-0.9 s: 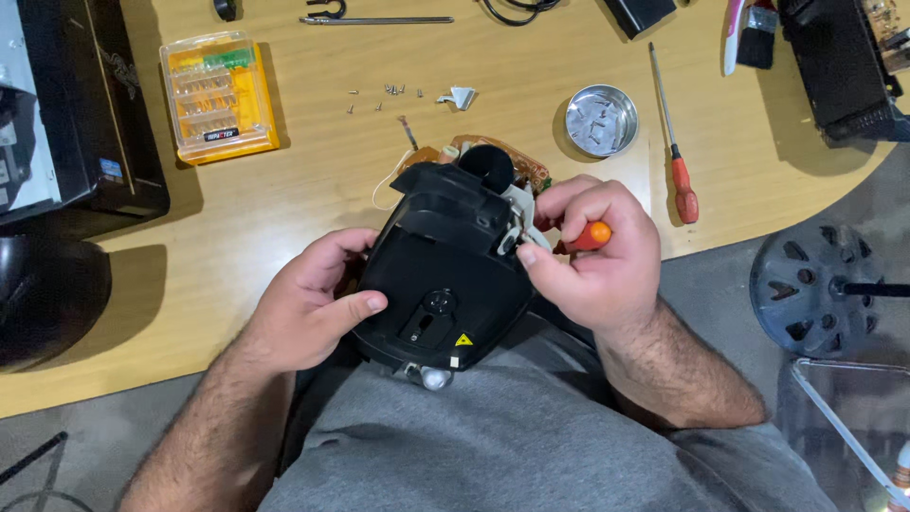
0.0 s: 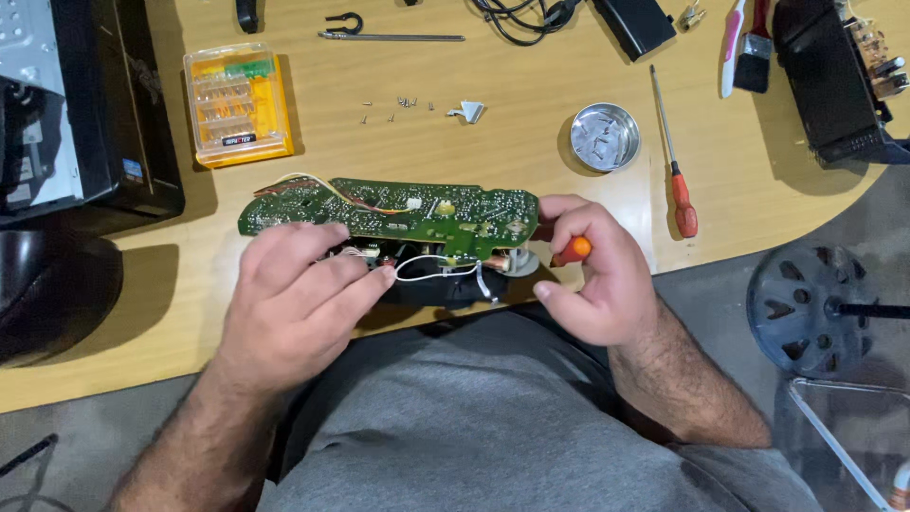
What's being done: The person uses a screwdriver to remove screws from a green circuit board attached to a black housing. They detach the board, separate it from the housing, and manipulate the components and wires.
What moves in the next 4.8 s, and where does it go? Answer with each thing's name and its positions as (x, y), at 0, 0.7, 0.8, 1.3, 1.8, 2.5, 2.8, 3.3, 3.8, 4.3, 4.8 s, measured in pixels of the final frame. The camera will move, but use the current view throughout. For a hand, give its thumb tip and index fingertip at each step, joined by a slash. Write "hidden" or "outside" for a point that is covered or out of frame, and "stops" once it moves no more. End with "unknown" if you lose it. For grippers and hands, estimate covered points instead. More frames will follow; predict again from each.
green circuit board with black housing: (398, 239) (394, 237) (400, 231) (411, 225) (416, 235) (421, 231) (415, 235) (418, 208) (421, 201) (430, 205) (463, 184)
red screwdriver with orange cap: (572, 250) (548, 236) (549, 232) (560, 204) (559, 202) (562, 197) (562, 196) (564, 181) (568, 177) (574, 159) (567, 151)
left hand: (380, 279)/(387, 276) (371, 302)/(304, 278) (365, 272)/(227, 224) (265, 224)/(290, 208) (322, 270)/(293, 203) (312, 262)/(295, 205) (305, 263)/(284, 207) (290, 230)/(296, 176) (298, 255)/(311, 182) (335, 302)/(326, 217) (385, 351)/(371, 301)
right hand: (539, 284)/(558, 249) (512, 268)/(536, 232) (517, 260)/(535, 229) (534, 229)/(550, 205) (549, 229)/(549, 201) (558, 218)/(552, 195) (559, 218)/(552, 193) (548, 203)/(553, 179) (558, 202)/(560, 176) (554, 194)/(564, 157) (566, 172)/(560, 151)

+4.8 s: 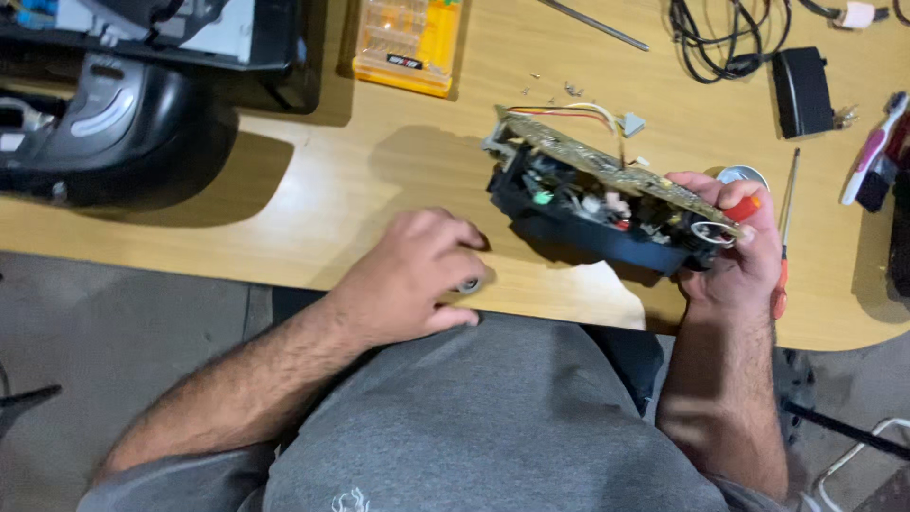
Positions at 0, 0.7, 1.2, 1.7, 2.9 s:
green circuit board with black housing: (609, 196) (600, 225) (573, 246) (545, 253) (612, 254)
red screwdriver with orange cap: (742, 209) (743, 220) (726, 269) (695, 291) (772, 306)
round silver knob: (466, 283) (386, 150) (368, 134) stops
left hand: (475, 329)/(485, 277) (403, 168)/(392, 136) (488, 292)/(488, 161) (505, 318)/(547, 183) (572, 290)/(616, 127)
right hand: (739, 230)/(725, 204) (727, 256)/(725, 212) (666, 310)/(711, 261) (626, 327)/(685, 286) (662, 369)/(764, 291)

